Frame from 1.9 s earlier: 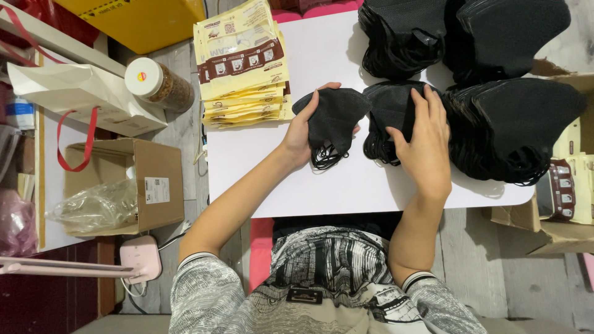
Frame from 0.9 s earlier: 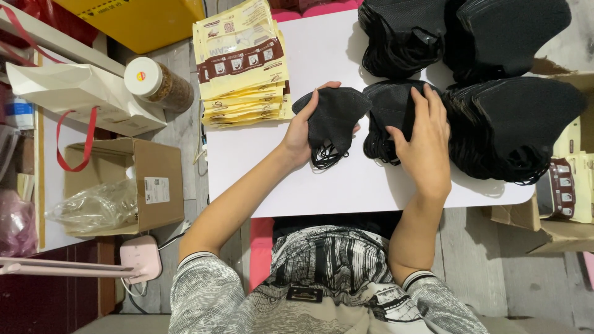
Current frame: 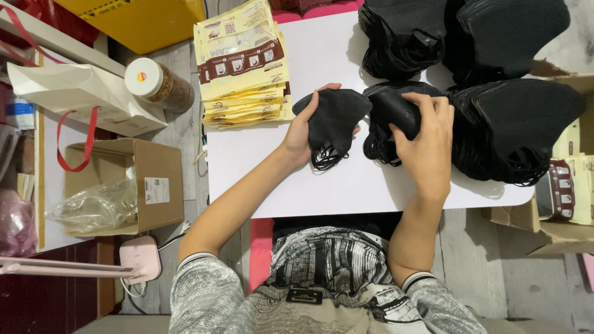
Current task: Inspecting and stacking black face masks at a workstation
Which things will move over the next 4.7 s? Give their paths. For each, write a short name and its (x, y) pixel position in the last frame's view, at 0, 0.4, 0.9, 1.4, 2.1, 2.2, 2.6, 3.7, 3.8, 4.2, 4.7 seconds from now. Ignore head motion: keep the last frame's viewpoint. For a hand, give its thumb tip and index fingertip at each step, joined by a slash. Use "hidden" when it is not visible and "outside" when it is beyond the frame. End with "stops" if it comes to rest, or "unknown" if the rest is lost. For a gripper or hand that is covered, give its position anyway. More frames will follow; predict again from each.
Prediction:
black face mask: (397, 111) (400, 111) (402, 109) (405, 107) (413, 108) (418, 109) (422, 121) (389, 133) (382, 138) (347, 161) (339, 149)
right hand: (393, 128)/(405, 97) (387, 126)/(413, 85) (391, 122)/(422, 80) (401, 118)/(424, 79) (411, 116)/(459, 71) (410, 115)/(462, 69) (410, 115)/(426, 117) (420, 133)/(406, 141) (412, 134)/(402, 147) (367, 161)/(369, 164) (360, 148)/(355, 147)

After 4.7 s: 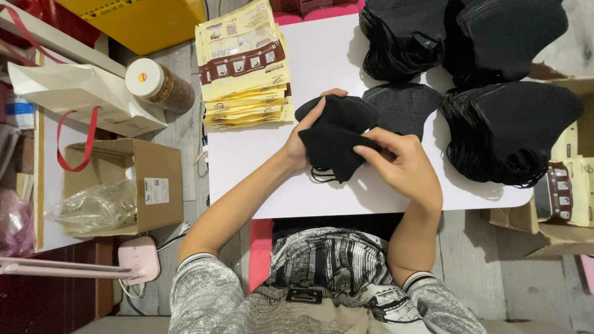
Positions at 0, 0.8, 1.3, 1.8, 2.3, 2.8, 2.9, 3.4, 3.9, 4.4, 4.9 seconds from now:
small bundle of black face masks: (340, 113) (332, 130) (333, 132) (338, 135) (338, 130) (338, 131) (338, 131) (338, 132) (338, 133) (337, 129) (334, 125)
black face mask: (339, 149) (339, 134) (339, 133) (341, 134) (340, 128) (340, 129) (340, 129) (339, 130) (339, 131) (338, 126) hidden
left hand: (324, 96)/(345, 91) (320, 96)/(354, 99) (290, 97)/(356, 102) (335, 119)/(358, 106) (332, 107)/(352, 92) (335, 113)/(350, 100) (335, 112)/(350, 100) (337, 114)/(356, 100) (336, 114)/(356, 100) (336, 111)/(352, 89) (333, 105)/(349, 92)
right hand: (360, 148)/(355, 147) (364, 128)/(376, 132) (363, 123)/(379, 131) (364, 123)/(381, 136) (372, 120)/(383, 117) (372, 123)/(378, 128) (372, 123)/(378, 128) (372, 123)/(378, 129) (372, 124)/(376, 131) (380, 117)/(386, 125) (397, 115)/(408, 101)

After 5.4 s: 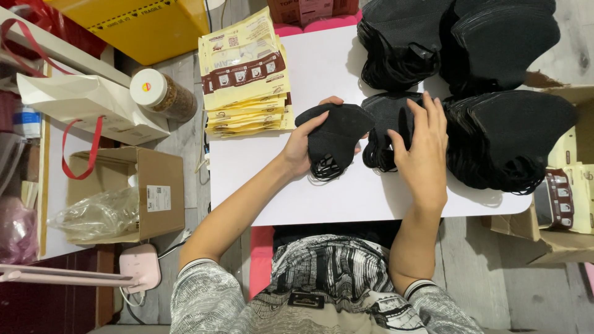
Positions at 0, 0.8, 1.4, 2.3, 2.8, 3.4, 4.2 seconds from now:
right hand: (390, 132)/(408, 103) (387, 137)/(407, 105) (387, 138)/(410, 104) (387, 138)/(411, 104) (389, 138)/(413, 100) (390, 141)/(413, 100) (393, 140)/(419, 98)

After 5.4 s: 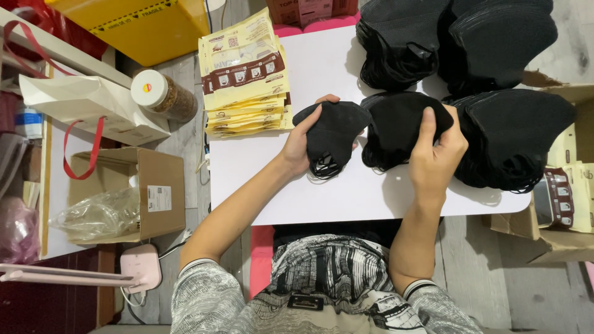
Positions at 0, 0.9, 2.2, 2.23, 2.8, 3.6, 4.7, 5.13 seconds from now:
small bundle of black face masks: (331, 133) (332, 132) (333, 130) (333, 130) (334, 133) (334, 142) (336, 143) (338, 147)
black face mask: (406, 123) (417, 132) (359, 175) (358, 175) (343, 151) stops
left hand: (324, 105)/(342, 99) (323, 103)/(342, 97) (322, 103)/(344, 99) (322, 103)/(345, 100) (328, 109)/(352, 111) (329, 114)/(353, 114) (299, 109)/(359, 116) (339, 133)/(358, 122)
right hand: (435, 107)/(422, 113) (461, 119)/(442, 128) (379, 171)/(375, 161) (377, 171)/(374, 161) (366, 153)/(363, 144) (367, 139)/(382, 138) (364, 137)/(382, 139) (362, 138)/(388, 131)

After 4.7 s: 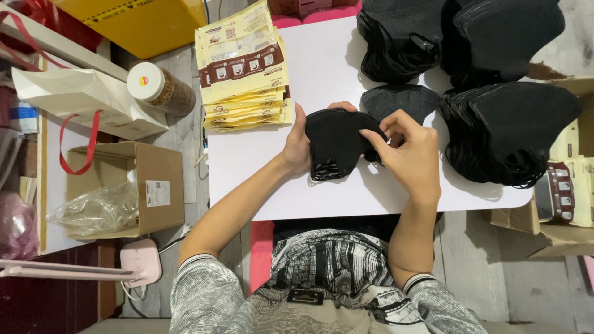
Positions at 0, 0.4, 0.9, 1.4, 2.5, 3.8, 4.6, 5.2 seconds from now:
left hand: (297, 102)/(359, 109) (339, 127)/(358, 116) (338, 120)/(358, 103) (332, 113)/(352, 103) (336, 118)/(352, 107) (333, 114)/(352, 107) (334, 114)/(352, 108) (337, 119)/(353, 106)

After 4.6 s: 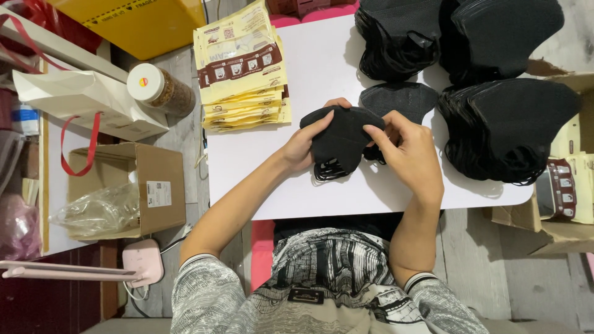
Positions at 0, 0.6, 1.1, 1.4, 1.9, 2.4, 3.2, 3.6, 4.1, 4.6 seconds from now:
small bundle of black face masks: (340, 137) (340, 137) (335, 125) stops
black face mask: (341, 135) (341, 135) (336, 122) hidden hidden hidden hidden hidden hidden hidden
left hand: (333, 112)/(351, 106) (336, 117)/(352, 104) (331, 106)/(347, 88) (327, 102)/(340, 85) (327, 99)/(340, 87) (329, 99)/(343, 88) stops
right hand: (368, 127)/(376, 136) (369, 126)/(376, 136) (389, 111)/(393, 114) (392, 113)/(397, 104) (386, 127)/(403, 96) (387, 132)/(404, 98) (386, 131)/(410, 96) stops

